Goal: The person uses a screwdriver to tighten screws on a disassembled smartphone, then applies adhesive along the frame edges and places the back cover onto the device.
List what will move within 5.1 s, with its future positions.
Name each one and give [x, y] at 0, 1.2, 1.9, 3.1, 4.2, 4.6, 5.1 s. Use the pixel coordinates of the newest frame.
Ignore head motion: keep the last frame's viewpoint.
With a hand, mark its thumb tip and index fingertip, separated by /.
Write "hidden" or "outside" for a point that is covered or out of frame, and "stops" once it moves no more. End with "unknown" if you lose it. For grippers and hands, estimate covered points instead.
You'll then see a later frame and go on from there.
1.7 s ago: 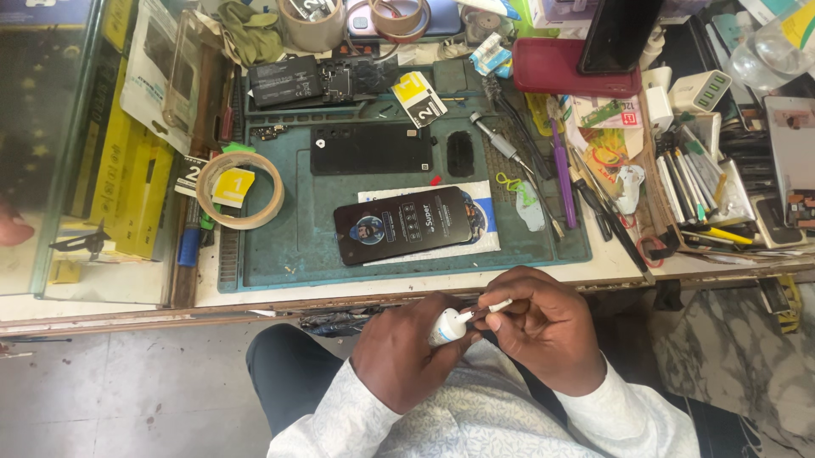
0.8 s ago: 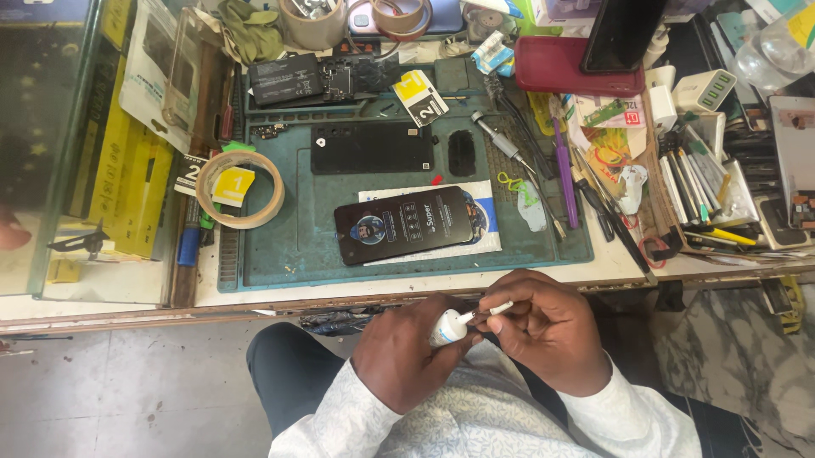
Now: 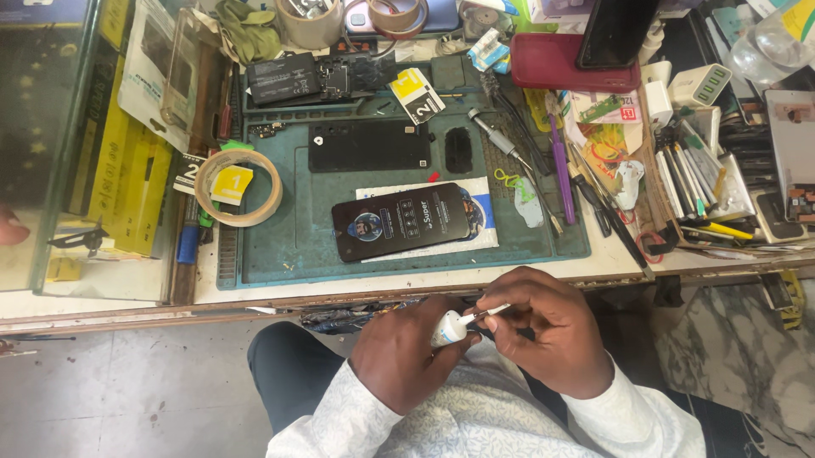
white glue tube: [448, 329] [451, 331] [451, 331] [375, 290] [365, 291] stops
tiny SIM card: [409, 129] [409, 129] [409, 129] [409, 129] hidden hidden [450, 157]
left hand: [473, 343]/[459, 312] [479, 348]/[466, 316] [478, 348]/[465, 316] [407, 290]/[392, 277] [394, 286]/[381, 280] [391, 289]/[379, 282] [392, 291]/[377, 286]
right hand: [493, 324]/[483, 303] [493, 323]/[484, 305] [495, 325]/[486, 306] [494, 192]/[487, 177] [418, 138]/[420, 132] [418, 148]/[421, 133] [461, 155]/[460, 146]

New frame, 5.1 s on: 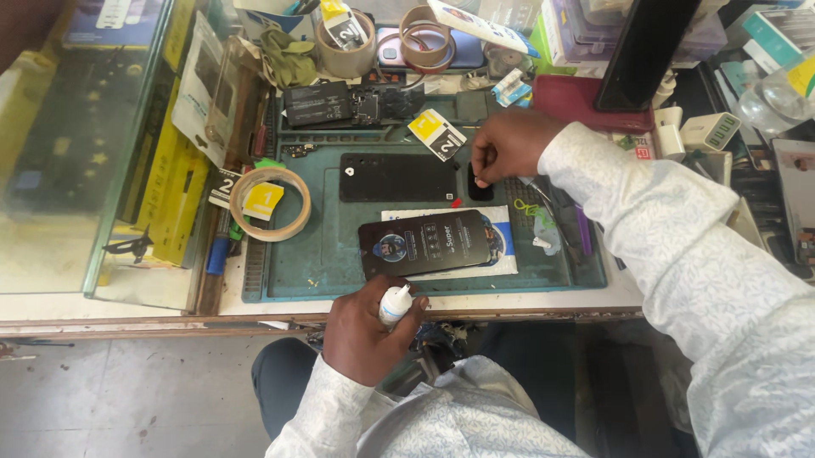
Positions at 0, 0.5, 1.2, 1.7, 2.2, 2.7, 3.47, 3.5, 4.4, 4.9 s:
white glue tube: [395, 305] [396, 304] [381, 315] [380, 326] [415, 330] [419, 331] [410, 334] [409, 334] [474, 332] [508, 221]
black phone back cover: [399, 177] [399, 177] [401, 144] [402, 153] stops
left hand: [421, 304]/[406, 299] [423, 302]/[408, 297] [412, 314]/[401, 307] [413, 326]/[400, 292] [450, 326]/[435, 281] [454, 331]/[435, 282] [444, 340]/[442, 304] [442, 340]/[441, 306] [418, 332]/[403, 278] [387, 288]/[362, 217]
right hand: [486, 181]/[484, 174] [469, 163]/[469, 152] [422, 138]/[425, 115] [441, 250]/[423, 208] [441, 252]/[430, 214] [437, 226]/[425, 203] [453, 278]/[444, 255] [454, 280]/[446, 257] [492, 344]/[475, 335] [540, 227]/[520, 221]

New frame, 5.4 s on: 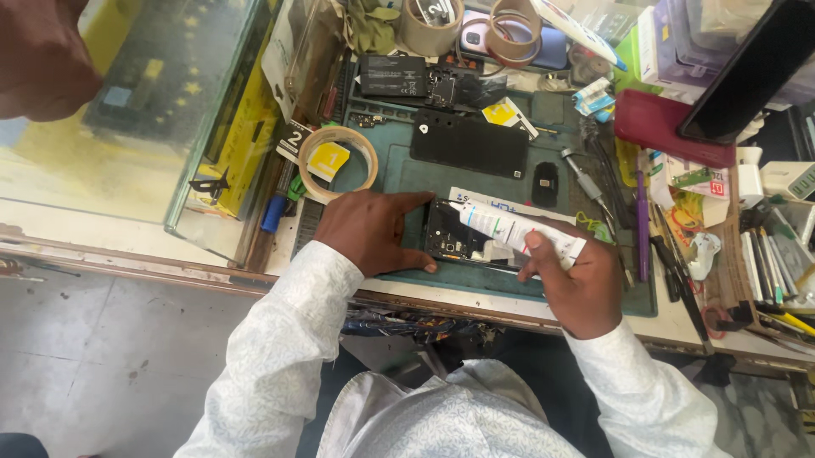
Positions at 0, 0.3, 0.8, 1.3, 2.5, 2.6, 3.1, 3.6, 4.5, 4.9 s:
white glue tube: [520, 234] [507, 223] [503, 219] [505, 214] [534, 214] [539, 214] [570, 219] [596, 222] [630, 234] [630, 257]
right hand: [532, 239]/[522, 230] [518, 230]/[512, 222] [512, 224]/[508, 217] [511, 213]/[512, 214] [543, 212]/[544, 221] [548, 213]/[549, 224] [579, 218]/[581, 225] [608, 221]/[612, 235] [643, 234]/[649, 250] [643, 256]/[640, 262]

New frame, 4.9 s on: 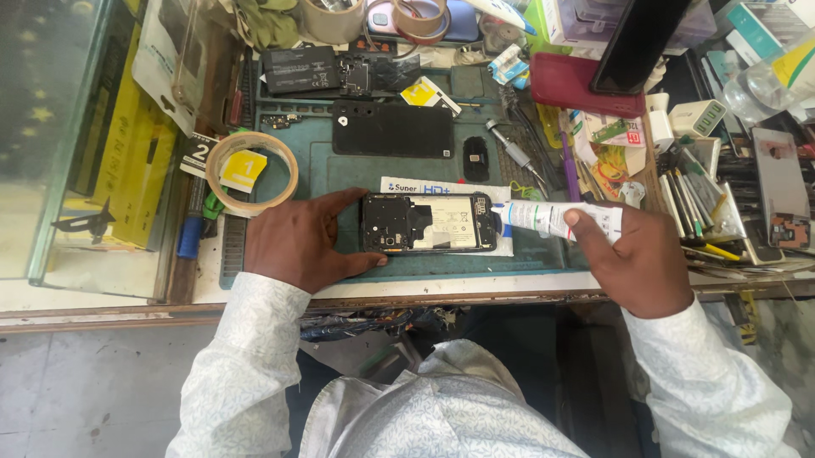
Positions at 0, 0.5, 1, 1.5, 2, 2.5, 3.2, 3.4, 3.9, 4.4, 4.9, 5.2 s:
white glue tube: [560, 220] [565, 240] [567, 261] [567, 273] [474, 218] [437, 210] [431, 228] [430, 233] [431, 254] [438, 253] [454, 245] [466, 245]
right hand: [571, 218]/[571, 223] [574, 239]/[573, 235] [578, 263]/[579, 255] [583, 276]/[584, 269] [489, 223]/[479, 223] [445, 209]/[446, 201] [437, 227]/[440, 222] [436, 234]/[441, 226] [440, 254]/[442, 244] [445, 253]/[446, 247] [462, 240]/[460, 236] [476, 240]/[473, 237]

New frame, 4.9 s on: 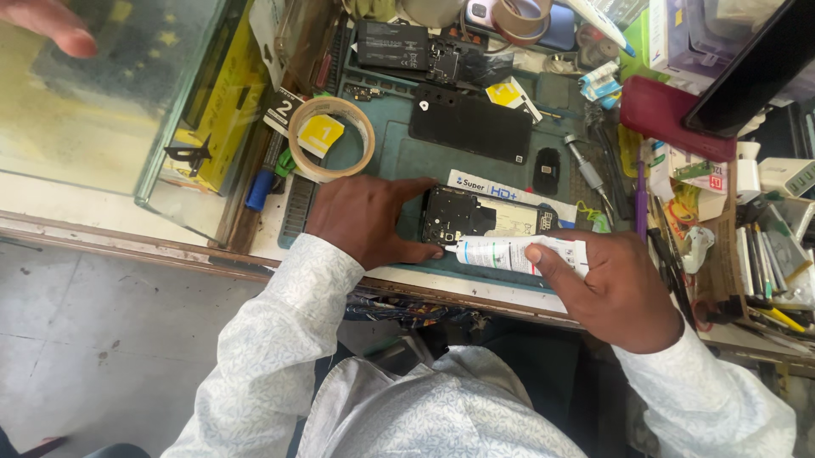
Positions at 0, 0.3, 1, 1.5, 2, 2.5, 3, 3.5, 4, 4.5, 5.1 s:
white glue tube: [521, 254] [532, 257] [563, 265] [575, 271] [587, 274] [598, 278] [588, 279] [618, 283] [627, 288] [639, 285] [639, 284]
left hand: [436, 261]/[431, 179] [436, 260]/[430, 181] [436, 260]/[431, 178] [432, 259]/[430, 178] [430, 261]/[428, 178] [430, 259]/[428, 179] [431, 260]/[429, 179] [430, 260]/[429, 179] [431, 259]/[430, 177] [432, 262]/[427, 178] [423, 282]/[413, 234]
right hand: [534, 252]/[527, 247] [547, 254]/[539, 251] [578, 264]/[573, 263] [592, 272]/[586, 268] [604, 277]/[594, 273] [615, 282]/[606, 279] [605, 282]/[594, 277] [633, 286]/[625, 281] [644, 292]/[634, 288] [666, 289]/[656, 306] [664, 309]/[632, 278]

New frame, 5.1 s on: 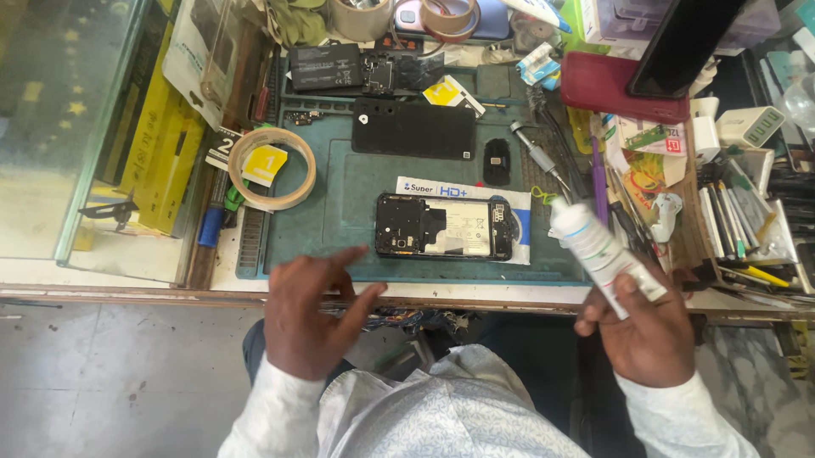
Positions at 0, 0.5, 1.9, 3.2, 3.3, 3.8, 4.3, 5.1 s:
white glue tube: [605, 258] [488, 236] [507, 196] [459, 346] [459, 346] [460, 349] stops
left hand: [382, 292]/[361, 249] [450, 379]/[447, 326] [449, 358]/[438, 286] [474, 368]/[463, 321] stops
right hand: [631, 280]/[600, 253] [508, 253]/[493, 239] [532, 223]/[509, 214] [507, 324]/[497, 304] [509, 326]/[497, 307] [508, 332]/[496, 316] [509, 330]/[499, 316] [511, 339]/[500, 325]

